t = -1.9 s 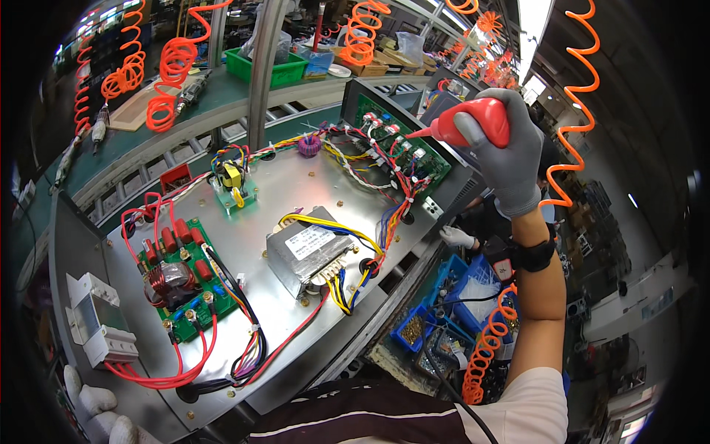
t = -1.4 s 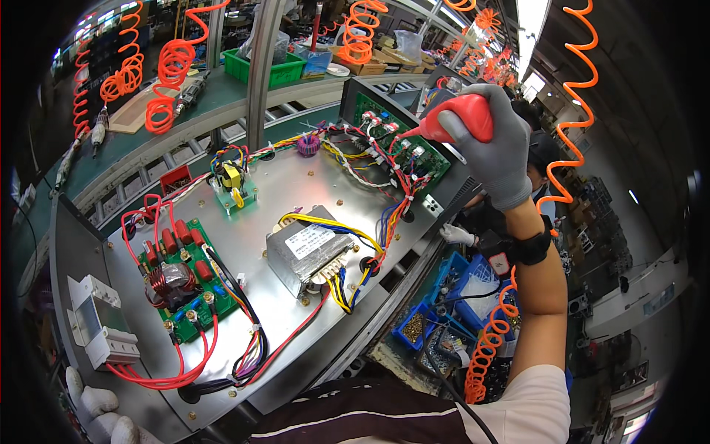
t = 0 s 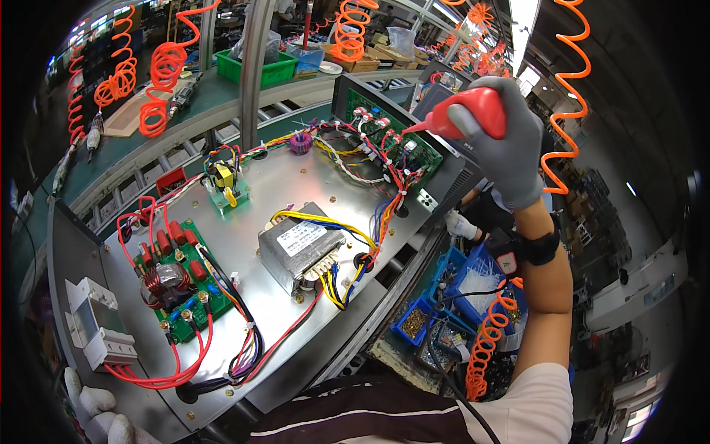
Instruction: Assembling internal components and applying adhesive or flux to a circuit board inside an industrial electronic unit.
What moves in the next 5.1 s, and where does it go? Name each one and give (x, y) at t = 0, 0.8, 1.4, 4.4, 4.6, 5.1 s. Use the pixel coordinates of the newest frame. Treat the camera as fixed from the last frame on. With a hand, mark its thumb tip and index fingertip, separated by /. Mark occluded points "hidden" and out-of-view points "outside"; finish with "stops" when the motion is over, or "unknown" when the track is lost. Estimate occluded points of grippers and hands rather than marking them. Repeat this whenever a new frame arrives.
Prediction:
red squeeze bottle of adhesive: (465, 117) (476, 129) (483, 176) (372, 178) (372, 177) (354, 163)
right hand: (453, 109)/(478, 89) (464, 125)/(489, 101) (484, 181)/(509, 155) (377, 187)/(377, 165) (377, 188)/(375, 163) (364, 173)/(356, 150)

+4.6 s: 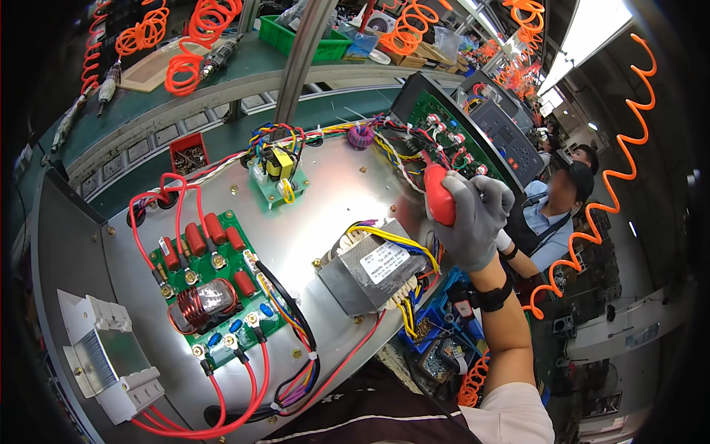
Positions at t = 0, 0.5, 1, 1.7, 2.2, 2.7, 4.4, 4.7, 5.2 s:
red squeeze bottle of adhesive: (438, 193) (421, 173) (419, 173) (522, 284) (475, 351) (472, 333) (240, 126) (233, 117) (220, 116)
right hand: (437, 204)/(448, 181) (426, 184)/(429, 162) (422, 186)/(425, 160) (549, 298)/(525, 274) (497, 354)/(478, 339) (494, 332)/(473, 323) (220, 153)/(224, 93) (211, 146)/(212, 81) (195, 151)/(191, 83)

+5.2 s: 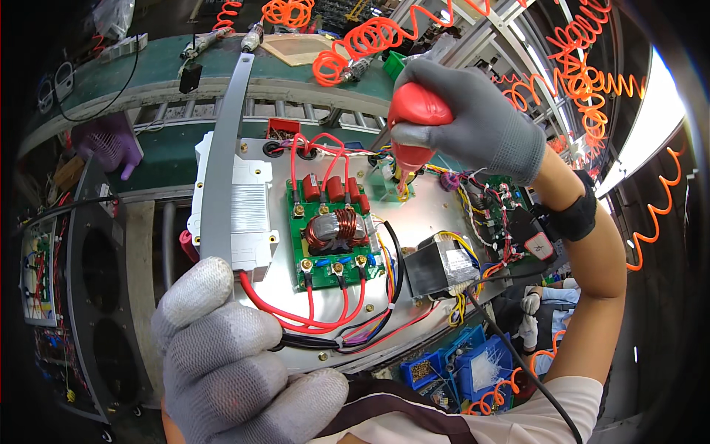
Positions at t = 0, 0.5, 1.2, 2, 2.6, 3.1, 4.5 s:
red squeeze bottle of adhesive: (416, 122) (420, 117) (402, 110) (536, 182) (500, 191) (502, 197) (445, 383)
left hand: (323, 376)/(316, 392) (316, 370)/(315, 390) (315, 374)/(310, 397) (246, 384)/(252, 374) (201, 375)/(227, 348) (188, 372)/(203, 345) (144, 264)/(148, 218)
right hand: (395, 132)/(400, 91) (396, 134)/(406, 93) (381, 122)/(393, 85) (517, 168)/(515, 166) (481, 170)/(475, 176) (481, 178)/(478, 178) (455, 390)/(445, 378)

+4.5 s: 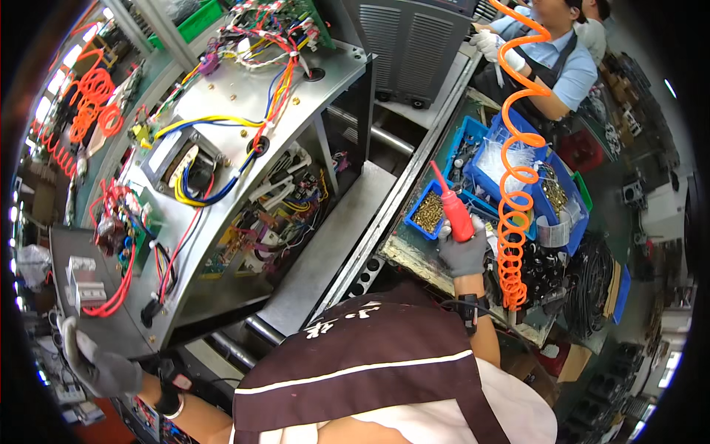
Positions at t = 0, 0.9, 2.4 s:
red squeeze bottle of adhesive: (456, 214) (433, 211) (434, 217)
left hand: (75, 336)/(65, 322) (66, 314)/(59, 302) (68, 326)/(61, 313)
right hand: (477, 214)/(457, 206) (431, 198)/(435, 179) (363, 112)/(363, 90)

